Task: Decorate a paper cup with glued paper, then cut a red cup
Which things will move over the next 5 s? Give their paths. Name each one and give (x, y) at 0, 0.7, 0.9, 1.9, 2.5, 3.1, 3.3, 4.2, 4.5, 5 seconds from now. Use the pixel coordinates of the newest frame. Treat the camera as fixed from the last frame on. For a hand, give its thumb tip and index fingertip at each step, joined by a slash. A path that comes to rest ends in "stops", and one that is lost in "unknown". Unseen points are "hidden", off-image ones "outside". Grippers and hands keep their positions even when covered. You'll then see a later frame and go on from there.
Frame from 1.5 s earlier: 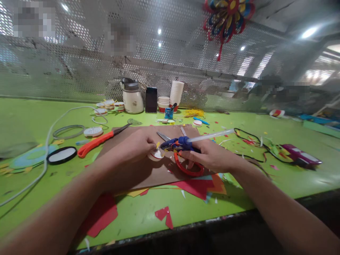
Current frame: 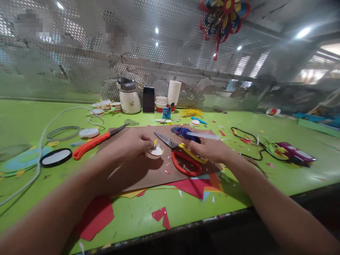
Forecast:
blue hot glue gun: (187, 135) (177, 146) (176, 140) stops
white paper cup base with yellow paper strips: (155, 151) (156, 148) (159, 151) (169, 157) (168, 157) (170, 158) stops
left hand: (155, 147)/(150, 154) (162, 142)/(158, 148) (166, 143)/(161, 151) (174, 151)/(171, 160) (169, 149)/(165, 162) (172, 151)/(170, 163) (172, 152)/(171, 164) (174, 153)/(172, 165) (175, 153)/(170, 165) (174, 156)/(170, 166)
right hand: (183, 141)/(181, 139) (187, 149)/(180, 141) (185, 138)/(182, 140) (179, 140)/(180, 143) (175, 145)/(177, 148) (176, 147)/(178, 150) (176, 147)/(179, 150) stops

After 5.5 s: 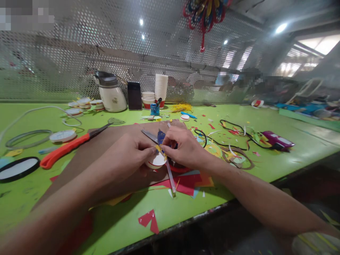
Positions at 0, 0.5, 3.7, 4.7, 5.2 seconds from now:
left hand: (160, 154)/(155, 168) (159, 152)/(156, 165) (162, 161)/(162, 162) (157, 153)/(156, 159) (158, 153)/(158, 158)
right hand: (163, 146)/(168, 150) (162, 146)/(167, 150) (169, 150)/(164, 153) (167, 150)/(162, 151) (165, 149)/(164, 153)

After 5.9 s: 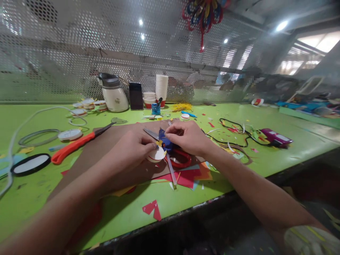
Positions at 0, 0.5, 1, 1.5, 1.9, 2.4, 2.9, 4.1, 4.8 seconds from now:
white paper cup base with yellow paper strips: (157, 153) (161, 154) (161, 156) (160, 155) (159, 155) (155, 163) (153, 157) (156, 161) (154, 161)
left hand: (156, 147)/(155, 156) (164, 147)/(164, 158) (165, 147)/(164, 158) (164, 146)/(166, 155) (165, 146)/(164, 157) (166, 151)/(163, 163) (161, 146)/(159, 157) (167, 149)/(169, 160) (161, 150)/(159, 163)
right hand: (167, 137)/(164, 139) (165, 144)/(162, 144) (163, 141)/(162, 143) (162, 142)/(162, 143) (165, 135)/(165, 136) (163, 139)/(163, 139) (161, 145)/(158, 143) (162, 146)/(154, 144) (165, 136)/(160, 137)

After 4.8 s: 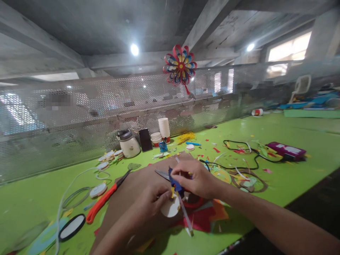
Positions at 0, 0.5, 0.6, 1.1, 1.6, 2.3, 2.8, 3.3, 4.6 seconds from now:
white paper cup base with yellow paper strips: (171, 205) (174, 220) (174, 223) (175, 224) (174, 220) (170, 187) (169, 181) (168, 179) (175, 182)
left hand: (174, 194)/(176, 206) (177, 205)/(176, 218) (179, 208)/(176, 221) (176, 211)/(181, 220) (179, 206)/(182, 215) (165, 183)/(174, 186) (169, 184)/(177, 190) (168, 183)/(172, 191) (175, 185)/(176, 195)
right hand: (174, 179)/(171, 180) (175, 201)/(183, 204) (174, 204)/(185, 206) (175, 206)/(185, 209) (176, 206)/(182, 206) (173, 180)/(179, 184) (175, 175)/(179, 179) (174, 171)/(178, 177) (177, 171)/(177, 175)

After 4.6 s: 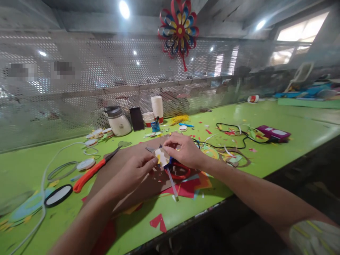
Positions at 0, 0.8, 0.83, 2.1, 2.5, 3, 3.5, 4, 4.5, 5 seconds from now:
blue hot glue gun: (169, 160) (168, 158) (167, 157) (167, 151) (165, 155) stops
white paper cup base with yellow paper strips: (162, 157) (153, 162) (151, 162) hidden (145, 171) (144, 170) (145, 170) (144, 171) (144, 174) (145, 174)
left hand: (161, 159)/(162, 169) (155, 159)/(156, 167) (154, 158)/(154, 167) unknown
right hand: (165, 147)/(165, 150) (173, 150)/(171, 151) (174, 152)/(171, 153) (170, 159)/(171, 161) (168, 164)/(168, 167) (169, 163)/(172, 167) stops

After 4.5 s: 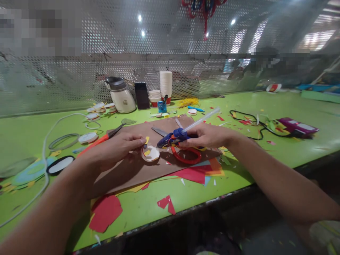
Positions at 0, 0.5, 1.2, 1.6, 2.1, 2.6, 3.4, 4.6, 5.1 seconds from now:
white paper cup base with yellow paper strips: (150, 154) (151, 153) (151, 154) (151, 154) (151, 154) (151, 154) (151, 154) (155, 145) (167, 149)
left hand: (151, 141)/(145, 151) (152, 140)/(146, 149) (152, 140)/(145, 150) (151, 141)/(145, 150) (152, 140)/(145, 150) (151, 139)/(145, 150) (152, 140)/(146, 150) (155, 135)/(153, 145) (166, 141)/(166, 150)
right hand: (181, 146)/(179, 148) (181, 147)/(180, 150) (183, 148)/(177, 150) (182, 149)/(177, 151) (181, 149)/(178, 151) (181, 149)/(178, 151) (181, 148)/(178, 150) (177, 132)/(171, 131) (163, 136)/(165, 139)

